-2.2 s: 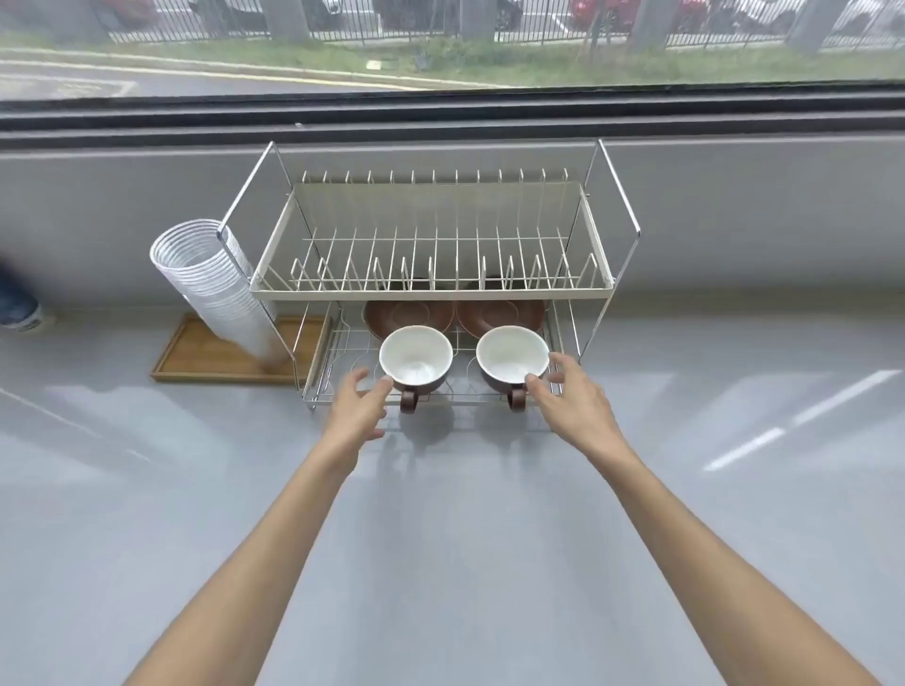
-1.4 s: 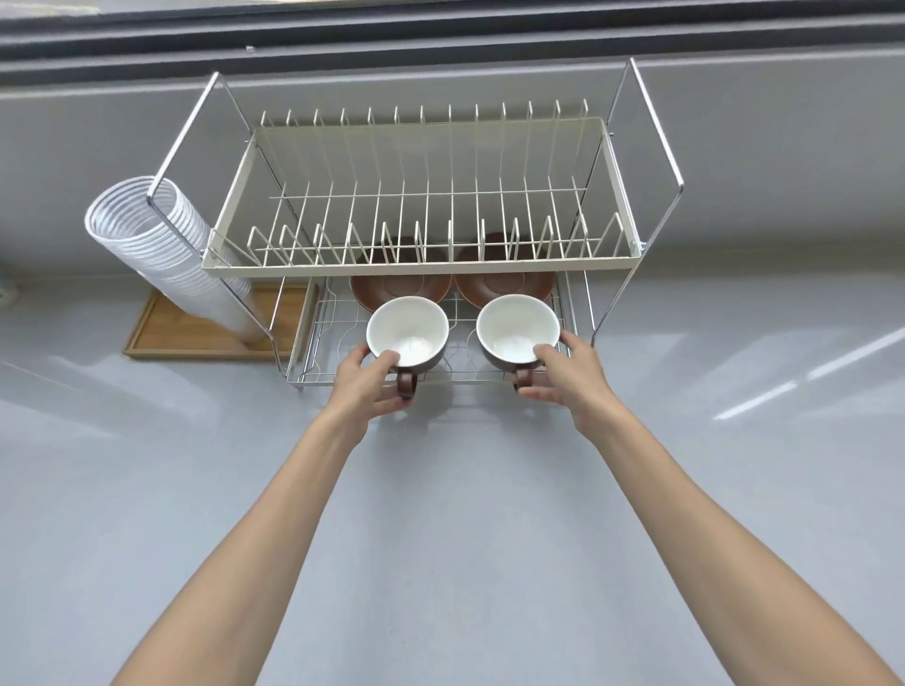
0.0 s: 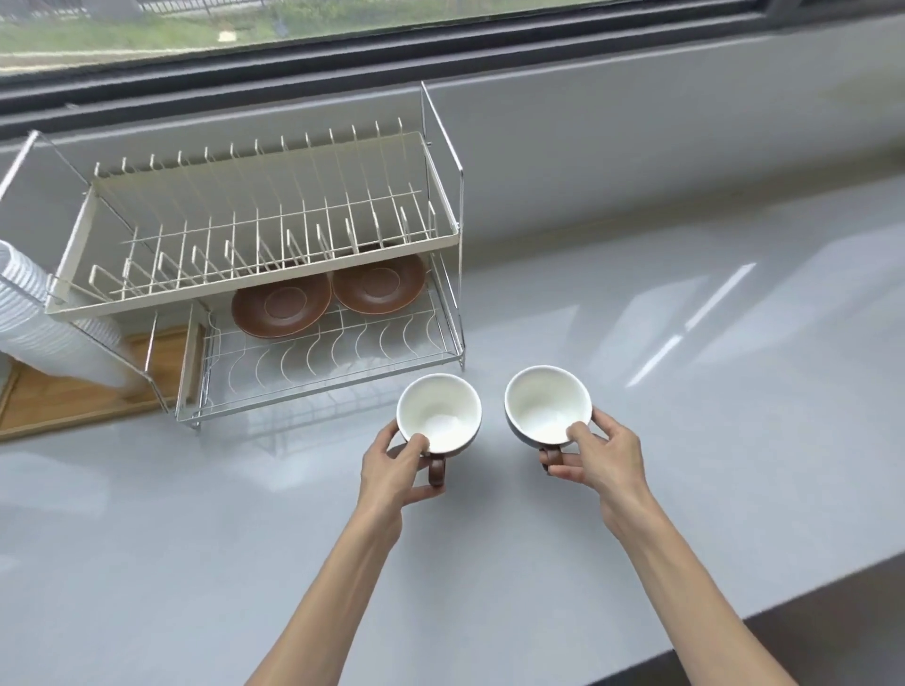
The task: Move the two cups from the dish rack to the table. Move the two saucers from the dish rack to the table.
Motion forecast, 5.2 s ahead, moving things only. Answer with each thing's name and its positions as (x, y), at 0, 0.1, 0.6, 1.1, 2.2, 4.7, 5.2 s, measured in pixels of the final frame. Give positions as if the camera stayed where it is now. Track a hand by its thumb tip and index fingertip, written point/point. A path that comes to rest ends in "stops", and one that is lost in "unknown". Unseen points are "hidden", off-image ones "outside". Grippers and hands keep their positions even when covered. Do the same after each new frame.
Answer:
brown cup with white interior: (438, 416) (463, 409) (519, 382) (527, 370) stops
brown cup with white interior: (547, 407) (570, 404) (617, 385) (616, 376) stops
brown saucer: (378, 280) (378, 280) (378, 280) (378, 280) (378, 280) (377, 277) (377, 299)
left hand: (421, 448)/(416, 418) (444, 440)/(439, 410) (506, 411)/(494, 388) (515, 399)/(504, 376) (501, 411)/(491, 402) (359, 310)/(344, 295) (361, 334)/(333, 315)
right hand: (575, 436)/(568, 405) (596, 434)/(591, 403) (642, 414)/(637, 387) (637, 402)/(633, 378) (628, 406)/(634, 390) (392, 285)/(417, 270) (391, 282)/(414, 267)

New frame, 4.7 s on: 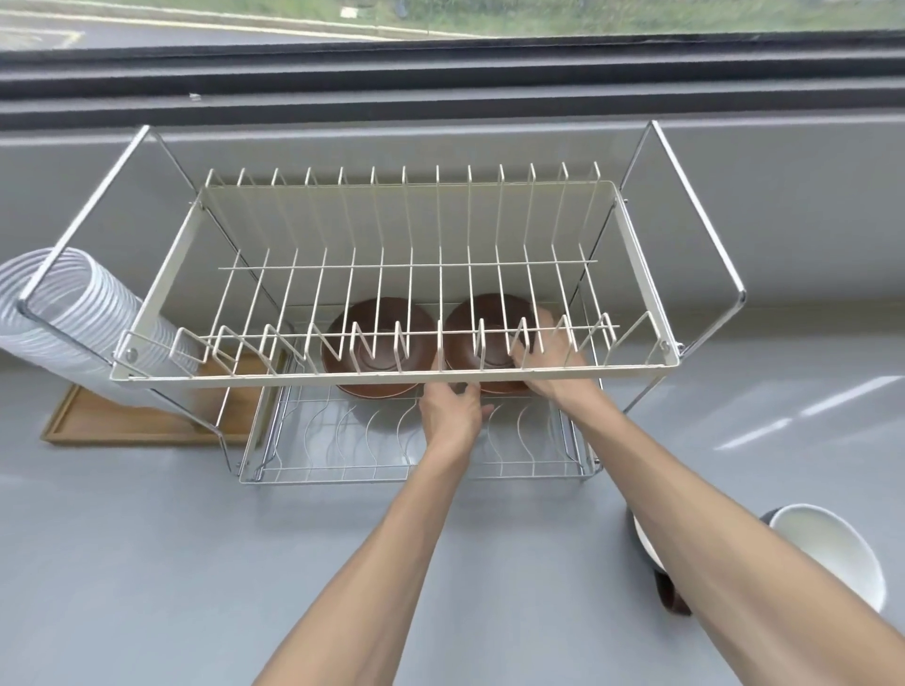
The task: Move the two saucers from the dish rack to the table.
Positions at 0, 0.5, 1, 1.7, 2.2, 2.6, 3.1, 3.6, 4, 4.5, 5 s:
brown saucer: (498, 344) (493, 372) (486, 413) (532, 586) outside outside outside outside outside stops
left hand: (468, 380)/(452, 355) (466, 413)/(433, 377) (449, 469)/(422, 414) (470, 638)/(459, 561) outside/(579, 684) outside outside outside outside outside/(601, 635) (444, 590)/(454, 528)
right hand: (516, 358)/(544, 338) (517, 356)/(544, 337) (521, 403)/(545, 372) (578, 605)/(595, 557) outside outside outside outside outside outside/(718, 677) (522, 584)/(537, 530)

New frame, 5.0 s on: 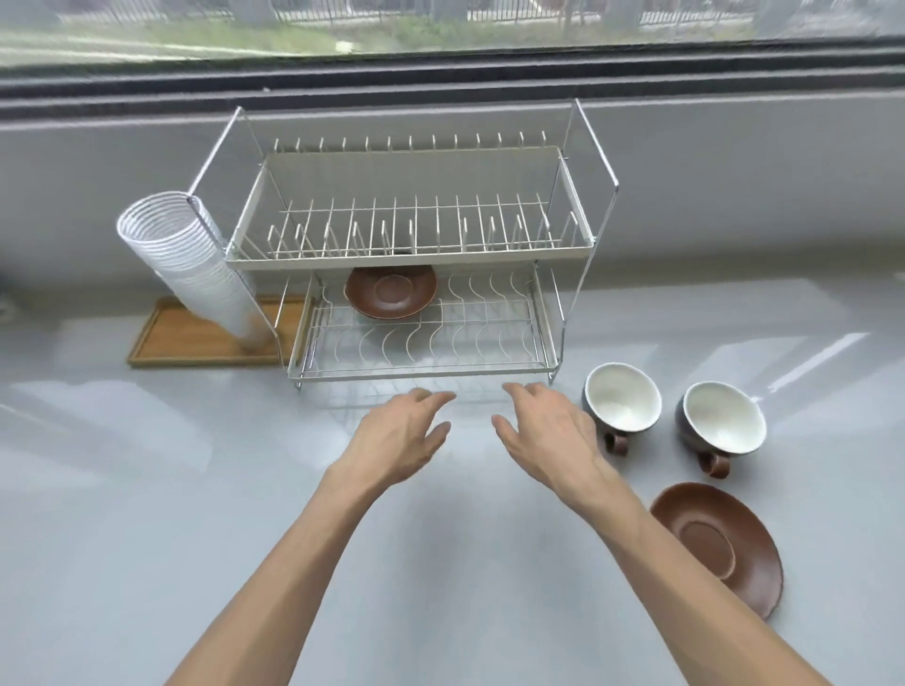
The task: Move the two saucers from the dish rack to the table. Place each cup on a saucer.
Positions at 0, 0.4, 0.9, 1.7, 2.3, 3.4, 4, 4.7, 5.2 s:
brown saucer: (390, 289) (390, 289) (390, 289) (393, 286) (410, 307) (514, 440) (571, 508) stops
left hand: (445, 420)/(450, 388) (400, 368)/(392, 333) (376, 312)/(362, 299) (366, 272)/(347, 279) (384, 289)/(367, 293) (491, 428)/(469, 397) (567, 484)/(532, 452) (565, 493)/(543, 470) (574, 495)/(553, 461)
right hand: (499, 411)/(510, 386) (454, 368)/(465, 330) (440, 312)/(455, 290) (409, 272)/(429, 258) (433, 298)/(447, 290) (547, 441)/(563, 415) (604, 516)/(618, 492) (612, 525)/(617, 502) (654, 510)/(654, 484)

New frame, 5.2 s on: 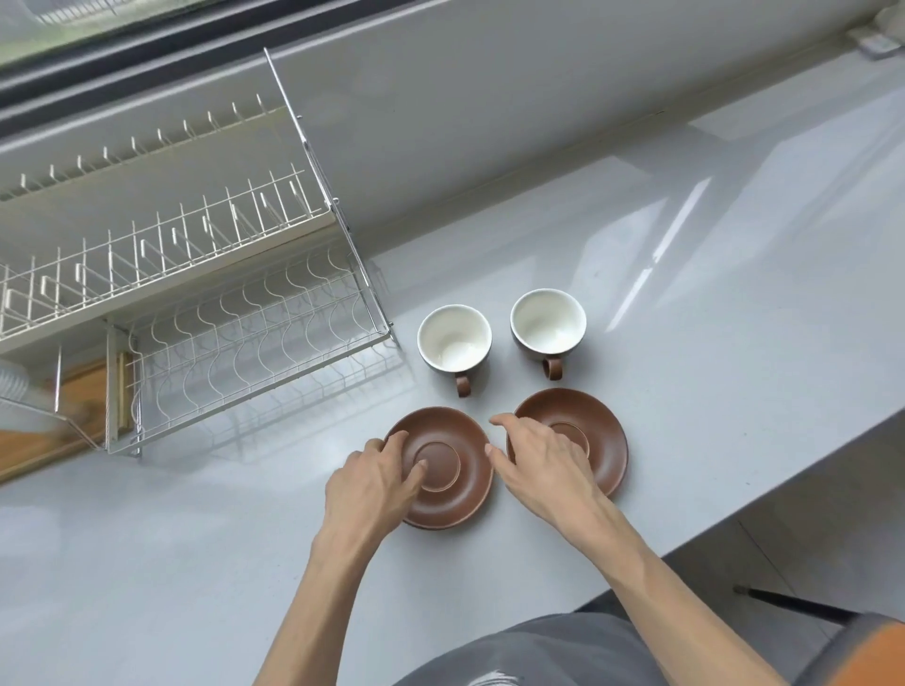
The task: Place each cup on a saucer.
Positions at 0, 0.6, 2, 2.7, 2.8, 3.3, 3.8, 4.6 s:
brown cup with white interior: (547, 324) (547, 324) (567, 344) (572, 428) (574, 432) (577, 441) (578, 438) (569, 442)
left hand: (422, 454)/(404, 426) (528, 344)/(510, 309) (542, 343)/(524, 323) (540, 421)/(535, 398) (542, 426)/(536, 404) (546, 433)/(538, 414) (549, 429)/(539, 410) (449, 378)/(432, 345)
right hand: (490, 439)/(494, 412) (567, 355)/(568, 328) (594, 329)/(593, 319) (599, 417)/(593, 400) (601, 422)/(597, 404) (604, 434)/(605, 416) (597, 426)/(602, 412) (491, 357)/(496, 321)

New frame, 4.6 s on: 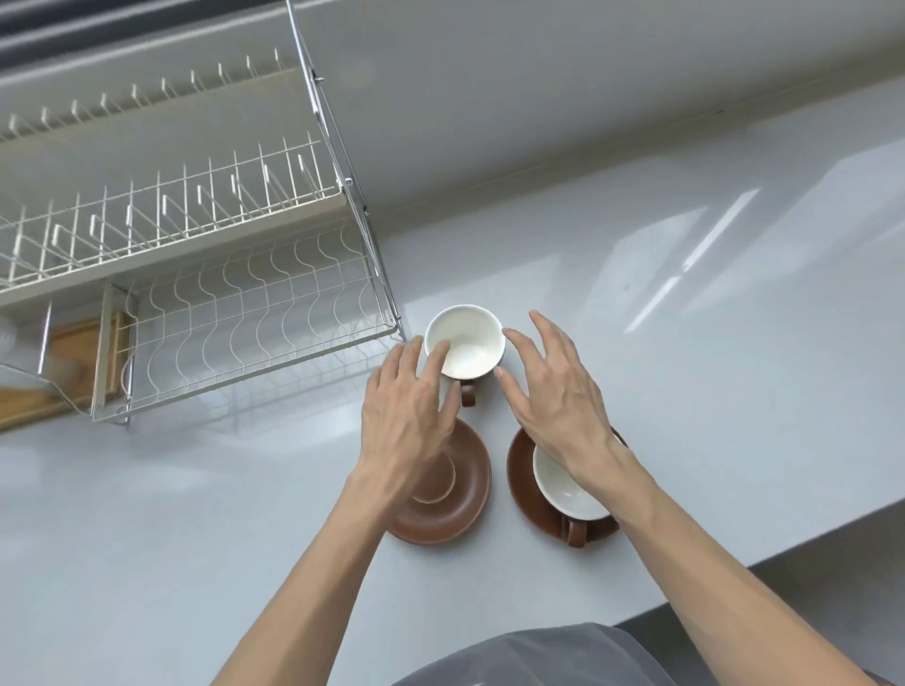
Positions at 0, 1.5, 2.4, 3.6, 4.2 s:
brown cup with white interior: (464, 344) (457, 367) (420, 478) (416, 477) (407, 477)
brown saucer: (434, 480) (434, 480) (434, 480) (422, 483) (415, 485)
left hand: (453, 387)/(438, 349) (440, 371)/(428, 345) (396, 481)/(390, 448) (366, 467)/(372, 450) (367, 460)/(380, 448)
right hand: (500, 371)/(511, 332) (464, 359)/(479, 348) (426, 473)/(447, 443) (459, 452)/(460, 433) (455, 450)/(459, 473)

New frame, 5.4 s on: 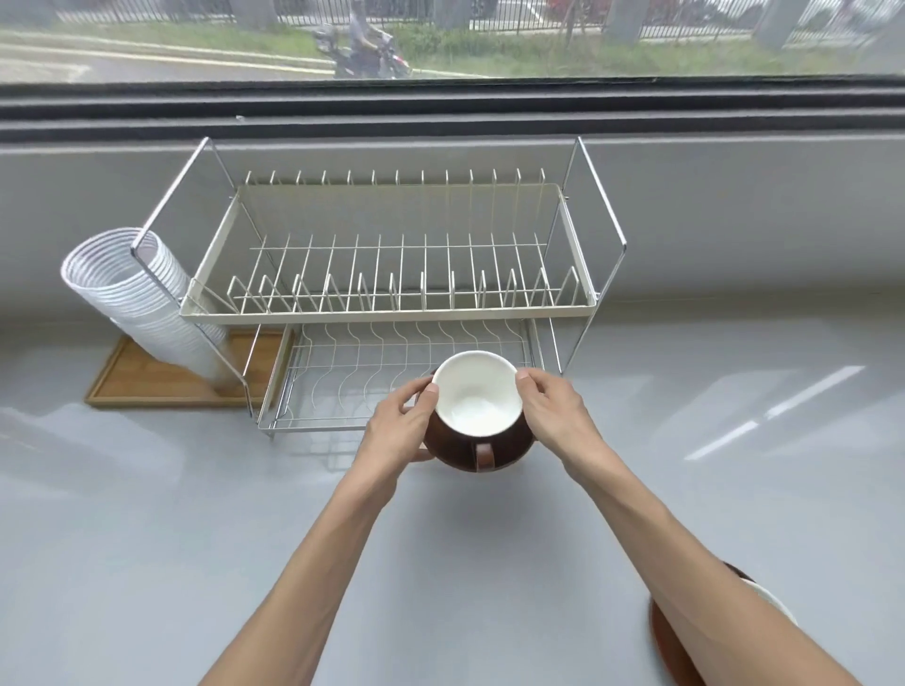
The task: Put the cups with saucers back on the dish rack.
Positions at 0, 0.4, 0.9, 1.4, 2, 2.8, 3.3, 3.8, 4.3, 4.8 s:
brown cup with white interior: (477, 397) (469, 344) stops
brown cup with white interior: (766, 604) (766, 604) (766, 604) (766, 604) (766, 604) (766, 604) (766, 604) (750, 643) (711, 630) (589, 583)
brown saucer: (686, 629) (686, 629) (686, 629) (686, 629) (686, 629) (686, 629) (686, 629) (687, 624) (658, 614) (564, 570)
brown saucer: (478, 421) (470, 371) (470, 366) stops
left hand: (432, 383)/(439, 375) (432, 332)/(432, 334) (445, 332)/(443, 335) (436, 337)/(440, 352) (460, 397)/(453, 379) (602, 558)/(578, 511) (700, 604)/(661, 552) (729, 613)/(697, 586) (681, 595)/(676, 579) (553, 556)/(558, 541)
right hand: (526, 372)/(521, 406) (515, 327)/(516, 347) (510, 328)/(495, 340) (512, 329)/(499, 344) (504, 399)/(501, 392) (655, 563)/(678, 526) (795, 634)/(804, 609) (803, 639)/(763, 634) (762, 620)/(744, 654) (628, 559)/(608, 560)

